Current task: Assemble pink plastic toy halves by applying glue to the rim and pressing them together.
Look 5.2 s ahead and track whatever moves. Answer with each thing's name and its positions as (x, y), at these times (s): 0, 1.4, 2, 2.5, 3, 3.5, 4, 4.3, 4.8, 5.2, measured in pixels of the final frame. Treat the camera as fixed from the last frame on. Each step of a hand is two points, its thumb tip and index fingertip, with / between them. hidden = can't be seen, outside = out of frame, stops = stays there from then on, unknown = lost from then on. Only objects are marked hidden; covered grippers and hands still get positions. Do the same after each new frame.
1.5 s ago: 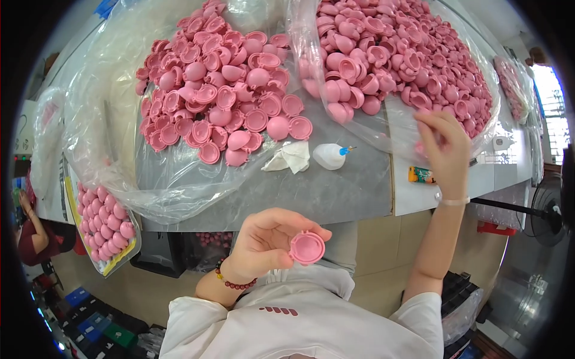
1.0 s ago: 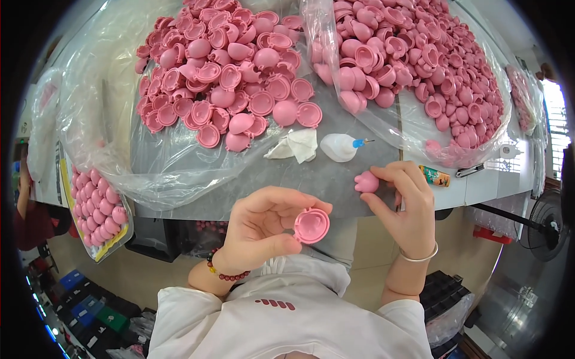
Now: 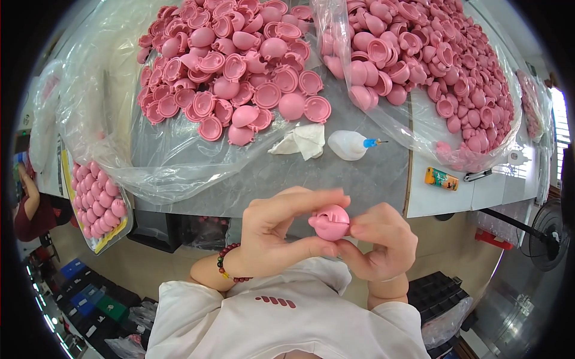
glue bottle with blue nozzle: (348, 145) (370, 177) (374, 184) (390, 187) (369, 235) (422, 266) (405, 271) (402, 264) (406, 265) (403, 172)
pink rimmed toy half: (327, 225) (301, 236) hidden hidden hidden hidden hidden hidden hidden hidden
pink domed toy half: (332, 221) (301, 233) hidden hidden hidden hidden hidden hidden hidden hidden
pink rimmed toy half: hidden hidden hidden (214, 134) (320, 222) (334, 219) (332, 220) (331, 221) (326, 223) (305, 228)
left hand: (335, 260)/(338, 199) (283, 255)/(314, 217) (93, 182)/(81, 172) (223, 145)/(205, 135) (323, 246)/(326, 199) (326, 243)/(327, 190) unknown
right hand: (335, 241)/(361, 225) (360, 176)/(368, 157) (363, 184)/(367, 162) (377, 191)/(380, 163) (379, 258)/(364, 204) (419, 298)/(423, 223) (393, 314)/(392, 237) (401, 311)/(392, 225) (403, 317)/(398, 225) (409, 197)/(424, 161)

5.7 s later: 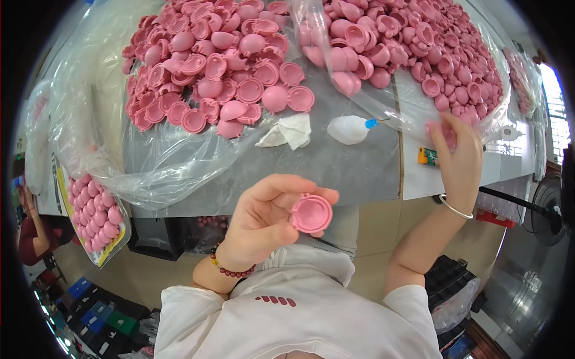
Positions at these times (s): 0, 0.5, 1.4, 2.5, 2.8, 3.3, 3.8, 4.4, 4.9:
glue bottle with blue nozzle: (349, 130) (349, 130) (349, 130) (349, 130) (349, 130) (349, 130) (379, 153) (373, 161) (371, 165)
pink rimmed toy half: (311, 214) (310, 220) (313, 222) (345, 219) (345, 217) (332, 221) (312, 220) (288, 247) hidden
pink domed toy half: hidden (362, 168) (374, 180) (355, 220) (351, 214) (333, 219) (312, 219) (288, 246) hidden
left hand: (291, 237)/(309, 181) (291, 234)/(306, 185) (293, 226)/(325, 196) (338, 238)/(341, 200) (341, 243)/(348, 193) (334, 247)/(333, 199) (287, 229)/(320, 197) (265, 267)/(304, 218) (87, 193)/(78, 184)
right hand: (441, 130)/(450, 116) (372, 179)/(380, 151) (373, 195)/(382, 166) (352, 229)/(363, 202) (351, 221)/(357, 202) (375, 167)/(400, 131) (375, 154)/(380, 135) (367, 162)/(371, 142) (362, 166)/(369, 150)

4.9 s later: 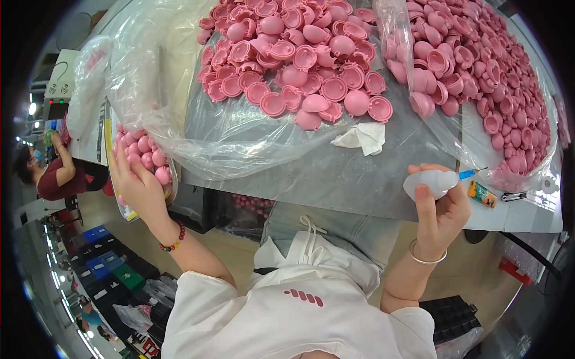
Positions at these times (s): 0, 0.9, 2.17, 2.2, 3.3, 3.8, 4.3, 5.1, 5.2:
glue bottle with blue nozzle: (429, 185) (420, 231) (443, 262) (443, 262) (415, 147) stops
pink rimmed toy half: (273, 105) (372, 203) (381, 218) (381, 218) (361, 231) (371, 231) (382, 229) (379, 223) (377, 227)
pink domed toy half: hidden hidden hidden hidden hidden hidden (391, 231) (381, 220) (379, 224)
left hand: (137, 149)/(129, 139) (367, 223)/(372, 181) (370, 247)/(376, 194) (369, 247)/(376, 194) (342, 239)/(357, 203) (346, 244)/(375, 198) (372, 249)/(384, 206) (375, 245)/(388, 203) (371, 252)/(385, 203)
right hand: (419, 185)/(428, 171) (415, 259)/(403, 214) (426, 314)/(439, 234) (426, 313)/(438, 233) (419, 167)/(435, 139) (464, 128)/(464, 107) (390, 239)/(405, 220) (419, 231)/(432, 222) (433, 204)/(453, 181)

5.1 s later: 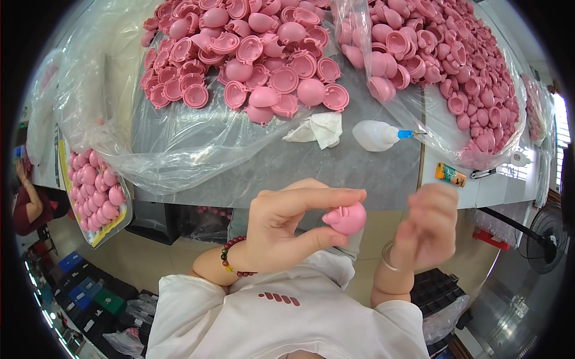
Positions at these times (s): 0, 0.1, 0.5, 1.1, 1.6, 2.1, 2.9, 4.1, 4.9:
glue bottle with blue nozzle: (376, 136) (376, 136) (390, 154) (390, 163) (389, 169) (388, 172) (418, 221) (432, 262) (446, 183)
pink rimmed toy half: (345, 220) (343, 225) (323, 215) (325, 227) hidden hidden hidden hidden hidden
pink domed toy half: (347, 217) (345, 223) (323, 213) (325, 225) hidden hidden hidden hidden hidden
pink rimmed toy half: (196, 96) (196, 96) (196, 96) (196, 96) (196, 96) (195, 100) (350, 211) (351, 215) (341, 216)
left hand: (343, 243)/(352, 198) (340, 253)/(349, 200) (285, 220)/(340, 193) (292, 230)/(348, 213) (94, 173)/(82, 158) (207, 105)/(198, 93) (341, 242)/(348, 183) (341, 247)/(343, 187) (320, 234)/(337, 190)
right hand: (389, 224)/(403, 214) (402, 194)/(422, 168) (380, 160)/(391, 137) (386, 169)/(389, 148) (382, 177)/(388, 155) (380, 180)/(389, 160) (422, 245)/(412, 192) (429, 310)/(423, 223) (446, 208)/(458, 170)

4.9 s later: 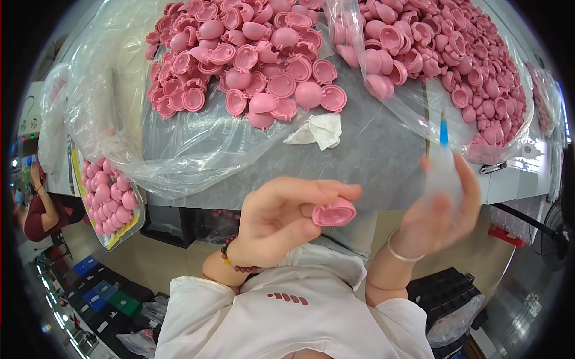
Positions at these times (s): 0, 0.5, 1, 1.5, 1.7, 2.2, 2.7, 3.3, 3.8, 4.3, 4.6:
glue bottle with blue nozzle: (442, 178) (375, 133) (375, 133) (375, 133) (375, 133) (375, 133) (375, 133) (375, 133) (375, 133) (375, 133) (381, 142)
pink rimmed toy half: (334, 214) (330, 227) (336, 224) (339, 221) (354, 223) (356, 228) (372, 234) (375, 247) (365, 250) (327, 226) (296, 240)
pink domed toy half: hidden hidden hidden (471, 130) (386, 229) (367, 229) (378, 236) (375, 242) (361, 247) (328, 225) (300, 238)
left hand: (318, 232)/(331, 189) (305, 233)/(331, 189) (316, 244)/(344, 188) (317, 230)/(346, 191) (338, 235)/(358, 195) (348, 253)/(359, 203) (355, 249)/(368, 197) (359, 260)/(361, 204) (354, 266)/(362, 225) (334, 272)/(335, 205) (301, 288)/(297, 219)
right hand: (446, 203)/(459, 164) (479, 131)/(494, 115) (470, 122)/(476, 106) (459, 144)/(473, 123) (383, 226)/(400, 209) (368, 239)/(378, 224) (356, 232)/(371, 225) (378, 264)/(380, 231) (381, 262)/(372, 236) (390, 163)/(430, 124) (375, 153)/(389, 134)

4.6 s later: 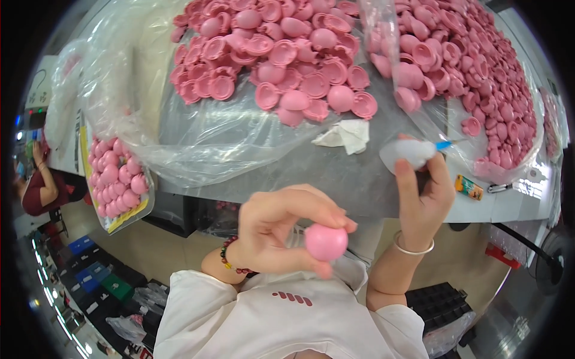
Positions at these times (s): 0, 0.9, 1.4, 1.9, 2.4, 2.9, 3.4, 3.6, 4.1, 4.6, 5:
glue bottle with blue nozzle: (407, 154) (419, 176) (416, 226) (442, 280) (440, 280) (443, 273) (444, 275) (447, 173) (412, 142) stops
pink rimmed toy half: (221, 87) (306, 157) (365, 212) (370, 216) (373, 220) (373, 223) (363, 213) (360, 224) (354, 227) (363, 220) (367, 220)
pink domed toy half: hidden hidden hidden hidden hidden hidden hidden hidden hidden (468, 150) (418, 186)
left hand: (323, 290)/(325, 220) (228, 108)/(224, 96) (361, 237)/(370, 194) (359, 245)/(366, 189) (359, 252)/(365, 194) (359, 257)/(368, 202) (352, 234)/(361, 202) (342, 244)/(360, 201) (325, 240)/(351, 194) (344, 239)/(362, 188) (350, 237)/(365, 182)
right hand: (398, 163)/(413, 147) (418, 182)/(424, 159) (420, 262)/(407, 206) (431, 332)/(446, 250) (423, 330)/(434, 244) (431, 326)/(442, 237) (432, 322)/(447, 239) (447, 188)/(461, 163) (485, 149)/(498, 133) (473, 158)/(471, 156) (426, 187)/(428, 176)

